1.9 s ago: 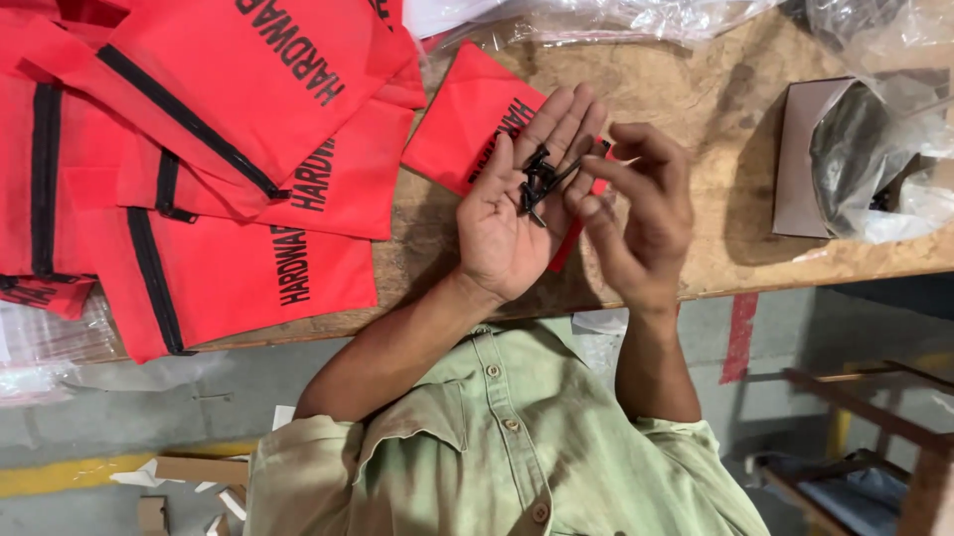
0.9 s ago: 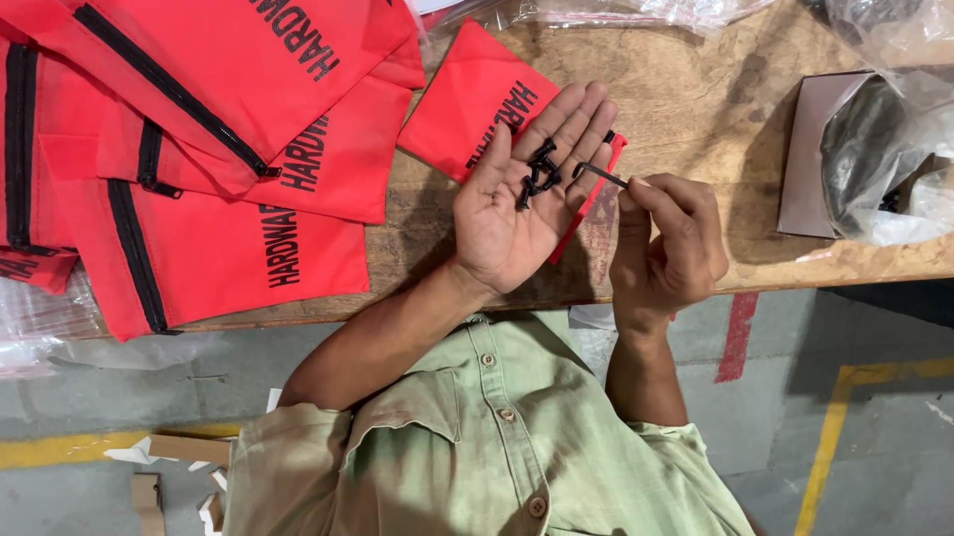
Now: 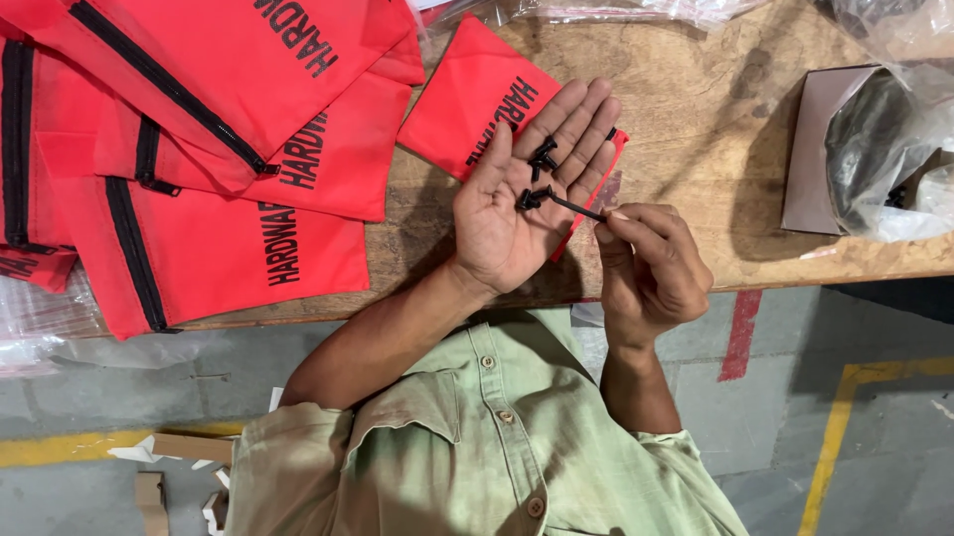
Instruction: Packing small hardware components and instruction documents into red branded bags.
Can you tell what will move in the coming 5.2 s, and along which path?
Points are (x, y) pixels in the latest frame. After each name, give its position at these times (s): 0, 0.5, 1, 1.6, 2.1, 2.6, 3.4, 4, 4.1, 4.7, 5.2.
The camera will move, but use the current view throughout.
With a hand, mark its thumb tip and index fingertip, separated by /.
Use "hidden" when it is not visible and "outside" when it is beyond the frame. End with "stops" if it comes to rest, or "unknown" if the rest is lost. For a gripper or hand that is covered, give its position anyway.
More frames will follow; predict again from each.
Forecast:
bunch of small black screws: (537, 176) (537, 176) (540, 180) (546, 182) (607, 193) (659, 202) hidden hidden hidden hidden hidden
metal Allen key: (575, 207) (604, 205) (594, 179) hidden hidden (658, 171) hidden hidden hidden hidden hidden
red HARDWARE zipper pouch: (492, 116) (492, 116) (492, 116) (492, 116) (492, 116) (492, 116) (537, 137) (509, 162) (512, 160) (509, 166) (531, 135)
left hand: (498, 121)/(581, 84) (500, 120)/(582, 83) (503, 125)/(587, 92) (512, 125)/(596, 103) (635, 167)/(673, 122) (577, 163)/(564, 129) (605, 208)/(607, 195) (583, 209)/(592, 197) (586, 211)/(595, 197) (565, 206)/(576, 186) (566, 152)/(570, 129)
right hand: (597, 221)/(616, 216) (630, 218)/(653, 214) (620, 197)/(641, 191) (613, 163)/(622, 146) (653, 161)/(624, 114) (701, 159)/(667, 127) (639, 153)/(599, 153) (571, 154)/(539, 157) (576, 153)/(544, 160) (588, 144)/(528, 139) (642, 139)/(554, 166)

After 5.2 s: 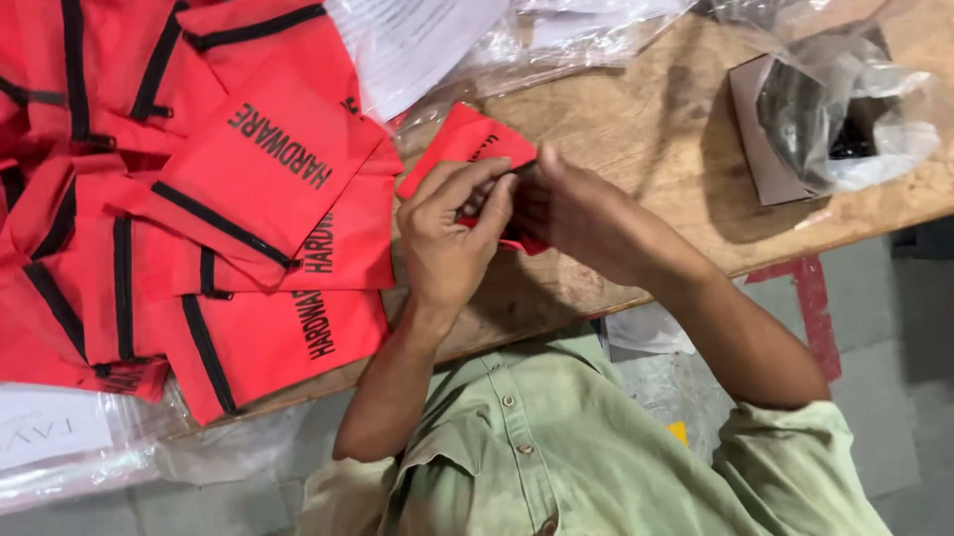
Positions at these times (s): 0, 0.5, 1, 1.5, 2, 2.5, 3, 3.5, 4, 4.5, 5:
red HARDWARE zipper pouch: (474, 171) (469, 172) (465, 176) (450, 190) (458, 208) (442, 238) (110, 65) (83, 83) stops
left hand: (502, 180)/(499, 159) (496, 221)/(513, 164) (489, 226)/(493, 175) (471, 303)/(484, 259) (461, 322)/(462, 311) (439, 320)/(429, 331) (478, 296)/(486, 280) (479, 284)/(483, 264) (477, 278)/(480, 260) (478, 276)/(480, 258) (486, 269)/(487, 251)
right hand: (559, 153)/(499, 193) (514, 262)/(507, 236) (501, 268)/(504, 251) (520, 265)/(512, 254) (568, 189)/(593, 167) (515, 275)/(493, 228) (290, 265)/(228, 191) outside outside (663, 115)/(657, 107) (657, 128)/(644, 127)

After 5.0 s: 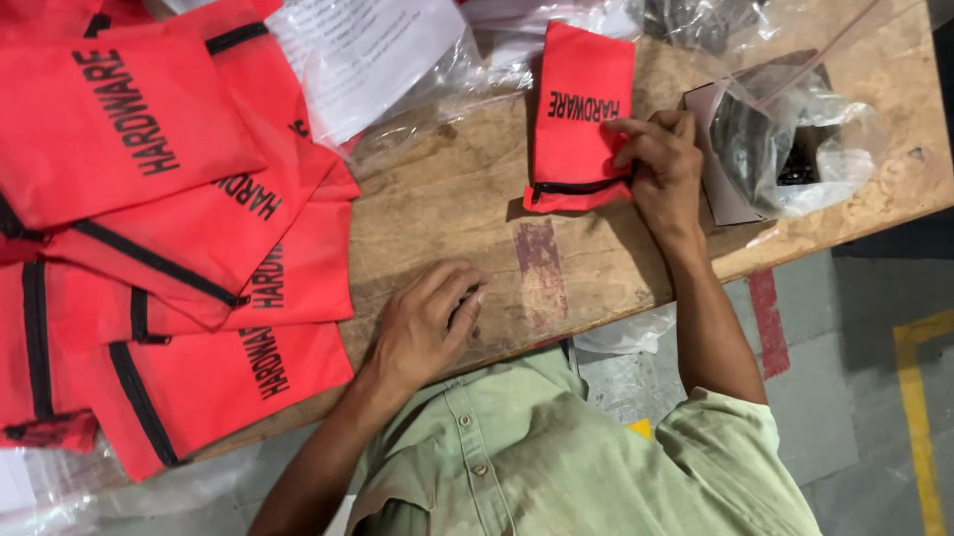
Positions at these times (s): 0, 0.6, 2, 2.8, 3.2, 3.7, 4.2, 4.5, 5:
white printed instruction sheet: hidden hidden hidden hidden hidden (339, 1) outside (363, 2) (368, 4)
left hand: (477, 294)/(478, 276) (501, 258)/(506, 232) (502, 264)/(505, 245) (426, 133)/(423, 121) (388, 134)/(302, 86) (370, 90)/(362, 79) (383, 92)/(366, 59) stops
right hand: (635, 157)/(623, 157) (390, 95)/(373, 77) (404, 61)/(382, 48) (397, 54)/(388, 39) (412, 22)/(405, 11) (406, 77)/(395, 63) (406, 76)/(376, 61) (414, 72)/(393, 68) (420, 72)/(396, 71)

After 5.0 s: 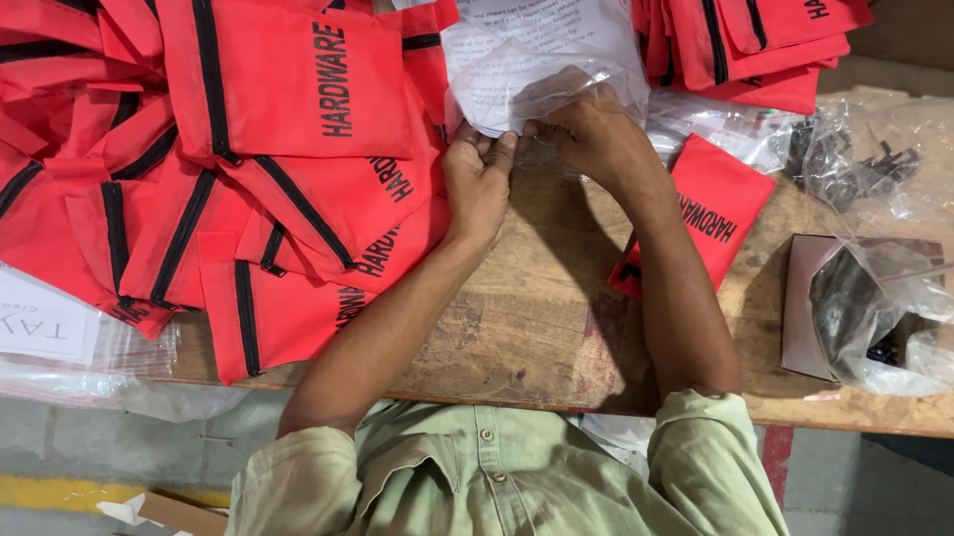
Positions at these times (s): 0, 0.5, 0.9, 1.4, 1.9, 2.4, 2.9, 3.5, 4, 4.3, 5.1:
white printed instruction sheet: (534, 60) (538, 62) (537, 61) (538, 60) (537, 60) (535, 62) (537, 59) (555, 184) outside (644, 186) (652, 260)
left hand: (514, 136)/(508, 105) (513, 136)/(507, 104) (513, 135)/(510, 105) (515, 134)/(515, 106) (512, 134)/(508, 100) (511, 133)/(509, 104) (513, 136)/(512, 113) (504, 141)/(519, 144) (556, 228)/(543, 245) (551, 226)/(566, 192) (542, 216)/(552, 217)
right hand: (556, 129)/(535, 121) (551, 129)/(534, 123) (548, 128)/(535, 114) (543, 130)/(536, 113) (531, 127)/(537, 113) (536, 125)/(535, 111) (529, 109)/(535, 84) (578, 304)/(580, 301) (705, 376)/(735, 361) (539, 261)/(555, 243) (764, 342)/(786, 299)

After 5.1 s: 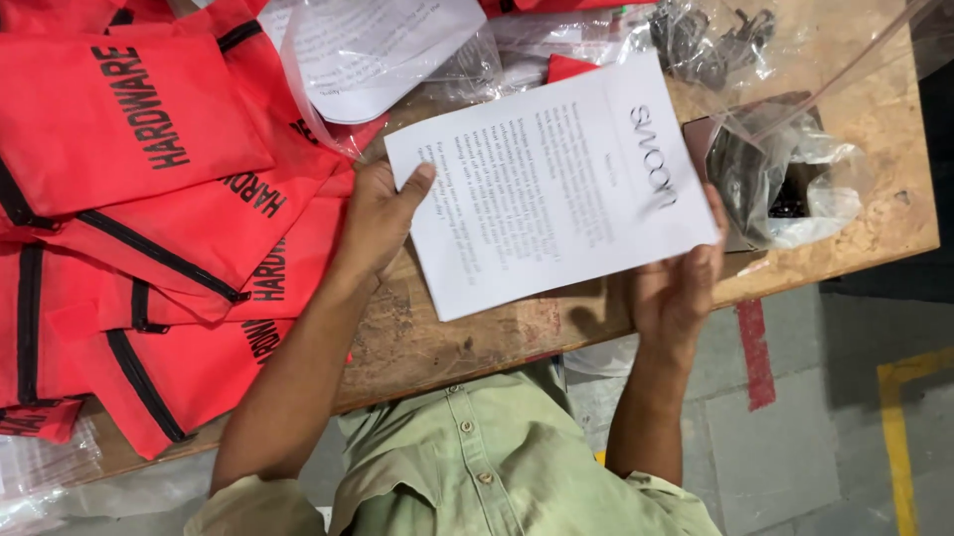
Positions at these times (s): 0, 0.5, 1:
white printed instruction sheet: (552, 186) (489, 208) (489, 207)
left hand: (432, 170)/(445, 169) (423, 157)/(451, 157) (413, 150)/(439, 158)
right hand: (671, 236)/(684, 189) (542, 268)/(520, 233) (521, 278)/(495, 240)

